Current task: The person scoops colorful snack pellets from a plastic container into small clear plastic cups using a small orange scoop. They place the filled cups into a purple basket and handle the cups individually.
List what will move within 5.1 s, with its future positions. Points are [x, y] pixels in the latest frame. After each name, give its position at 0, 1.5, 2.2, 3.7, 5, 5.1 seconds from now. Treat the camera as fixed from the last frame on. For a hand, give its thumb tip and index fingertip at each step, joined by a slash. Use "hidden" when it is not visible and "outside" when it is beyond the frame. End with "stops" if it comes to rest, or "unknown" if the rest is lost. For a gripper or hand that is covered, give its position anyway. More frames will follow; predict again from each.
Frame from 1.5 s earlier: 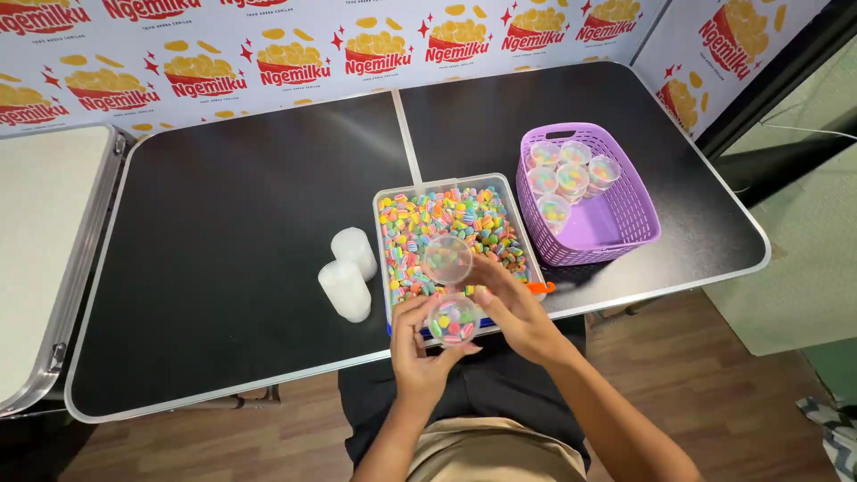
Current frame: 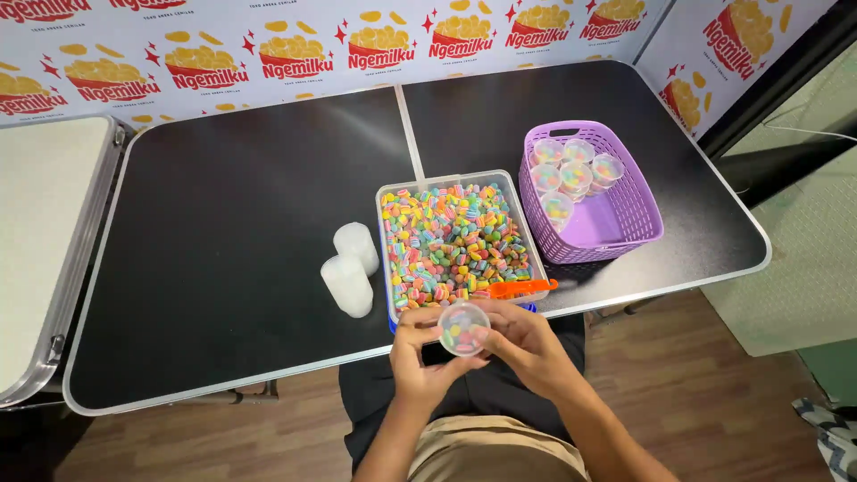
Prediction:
left hand: [480, 362]/[442, 332] [461, 319]/[448, 339] [450, 318]/[440, 341] [472, 353]/[462, 304] [487, 345]/[458, 286] [488, 345]/[463, 289]
right hand: [479, 335]/[466, 305] [476, 318]/[480, 340] [475, 322]/[463, 350] [492, 326]/[474, 343] [492, 329]/[477, 346] [499, 318]/[484, 349]

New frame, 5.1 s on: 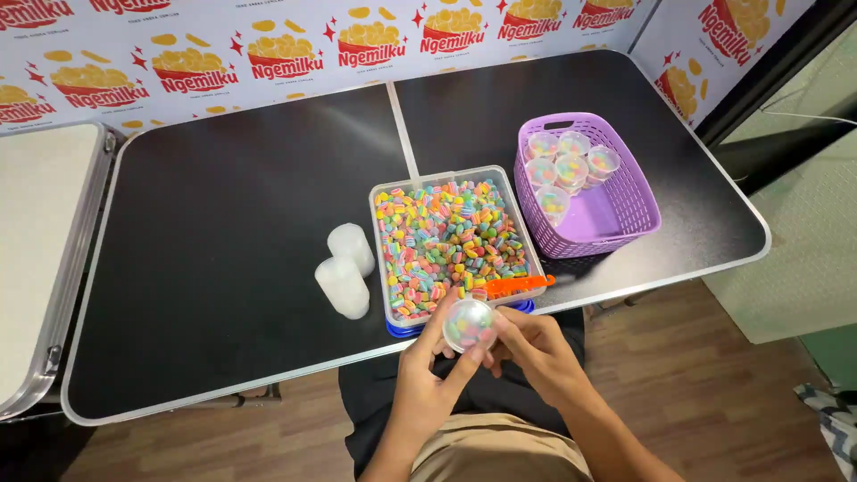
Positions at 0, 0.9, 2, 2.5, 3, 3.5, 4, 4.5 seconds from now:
left hand: [482, 347]/[456, 289] [486, 343]/[480, 319] [464, 345]/[474, 349] [468, 342]/[480, 326] [460, 336]/[459, 356] [467, 345]/[466, 326] [445, 336]/[459, 327] [482, 371]/[463, 337]
right hand: [493, 318]/[479, 350] [497, 313]/[480, 334] [485, 340]/[469, 342] [489, 316]/[470, 333] [485, 321]/[474, 341] [489, 307]/[485, 340] [471, 355]/[471, 336] [488, 347]/[484, 334]

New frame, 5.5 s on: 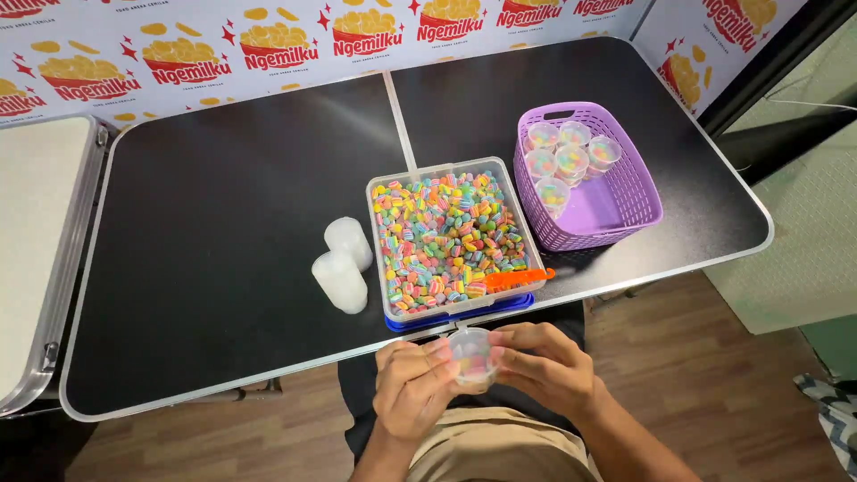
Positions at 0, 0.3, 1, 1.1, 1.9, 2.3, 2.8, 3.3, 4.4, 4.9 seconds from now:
clear plastic cup with hinged lid: [470, 359] [475, 361] [473, 377] [472, 378] [467, 377] [460, 383] [476, 378] [460, 354] [475, 333] [474, 318]
left hand: [464, 371]/[452, 364] [479, 385]/[445, 359] [463, 367]/[447, 363] [451, 371]/[443, 365] [446, 380]/[452, 346] [452, 378]/[440, 350] [437, 371]/[456, 379] [466, 373]/[435, 350] [479, 351]/[452, 325] [475, 344]/[453, 309]
right hand: [496, 374]/[498, 353] [496, 377]/[500, 357] [490, 381]/[496, 361] [489, 383]/[485, 358] [487, 379]/[483, 357] [486, 383]/[473, 363] [495, 373]/[493, 361] [488, 326]/[487, 297] [480, 301]/[485, 326] [468, 344]/[470, 288]

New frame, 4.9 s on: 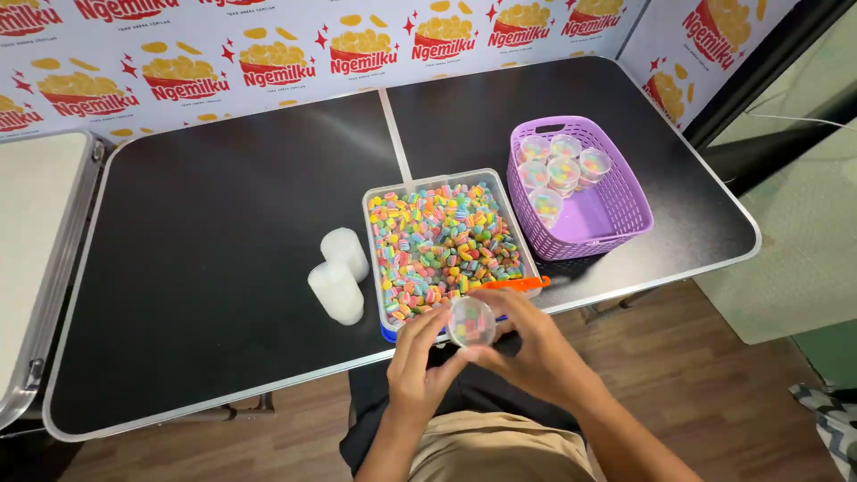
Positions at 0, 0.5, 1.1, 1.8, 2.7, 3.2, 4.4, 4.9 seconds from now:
clear plastic cup with hinged lid: [470, 323] [487, 324] [604, 197] [575, 212] [575, 216] stops
clear plastic cup with hinged lid: [329, 281] [329, 281] [329, 281] [329, 281] [336, 277] [328, 267] [403, 288] [400, 286]
small orange scoop: [516, 284] [516, 284] [516, 284] [516, 284] [516, 284] [516, 284] [485, 282] [478, 276]
left hand: [471, 350]/[448, 315] [485, 349]/[469, 317] [366, 317]/[365, 316] [334, 313]/[326, 307] [333, 280]/[333, 280] [337, 271]/[336, 278] [421, 306]/[409, 309] [416, 302]/[400, 308]
right hand: [465, 351]/[466, 295] [476, 350]/[471, 296] [586, 207]/[598, 181] [563, 232]/[575, 200] [568, 228]/[575, 208] [606, 177]/[609, 181] [493, 276]/[491, 272] [490, 259]/[490, 273]

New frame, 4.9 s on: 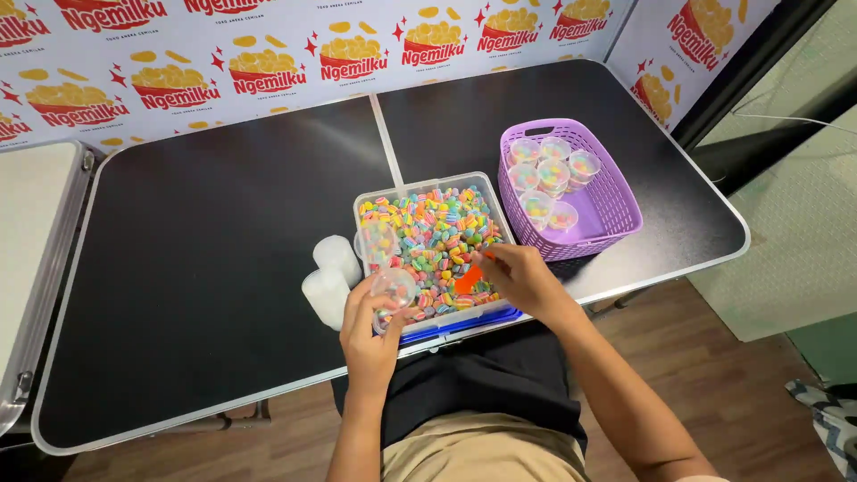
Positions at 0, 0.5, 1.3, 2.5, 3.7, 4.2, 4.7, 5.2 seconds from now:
clear plastic cup with hinged lid: [392, 289] [393, 292] [368, 293] [370, 291] [398, 298] stops
small orange scoop: [471, 277] [447, 259] [425, 266] [419, 278] [432, 271] [416, 295] [417, 299] [421, 303]
left hand: [409, 305]/[393, 311] [410, 311]/[364, 280] [392, 306]/[347, 274] [391, 306]/[344, 274] [425, 310]/[382, 276] [421, 315]/[381, 281] stops
right hand: [483, 260]/[484, 275] [457, 252]/[451, 254] [430, 261]/[425, 263] [428, 257]/[429, 277] [440, 249]/[434, 268] [430, 283]/[415, 284] [438, 291]/[425, 291] [443, 297]/[430, 297]

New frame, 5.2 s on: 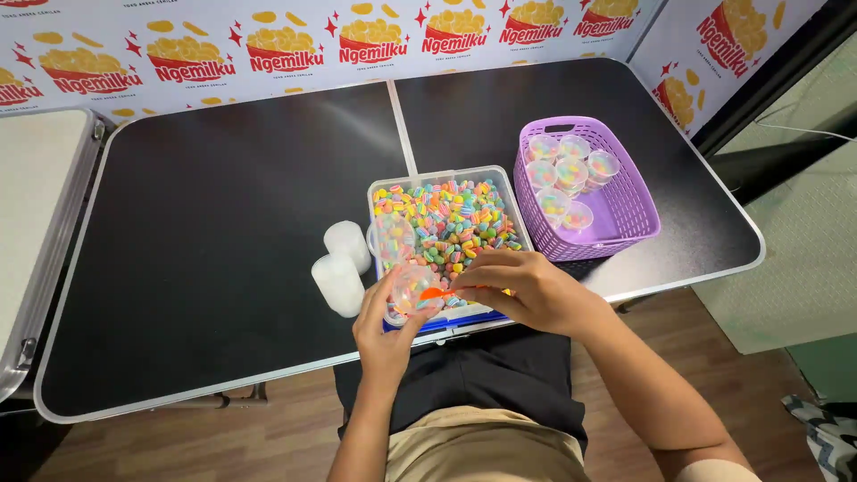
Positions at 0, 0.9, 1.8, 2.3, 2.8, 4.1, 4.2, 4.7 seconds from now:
clear plastic cup with hinged lid: [415, 292] [366, 299] [366, 302] [367, 300] [368, 299] [368, 298] [370, 298] [375, 301]
small orange scoop: [439, 293] [421, 275] [416, 277] [417, 280] [405, 295] [418, 275] [420, 271] [401, 275]
left hand: [435, 308]/[397, 268] [390, 304]/[338, 285] [390, 310]/[338, 287] [391, 308]/[339, 285] [389, 307]/[340, 286] [391, 307]/[341, 284] [392, 307]/[343, 284] [397, 308]/[350, 284]
right hand: [464, 289]/[450, 288] [434, 262]/[429, 271] [428, 261]/[419, 269] [431, 264]/[424, 272] [410, 288]/[407, 289] [430, 252]/[425, 276] [435, 247]/[427, 265] [413, 257]/[402, 274]

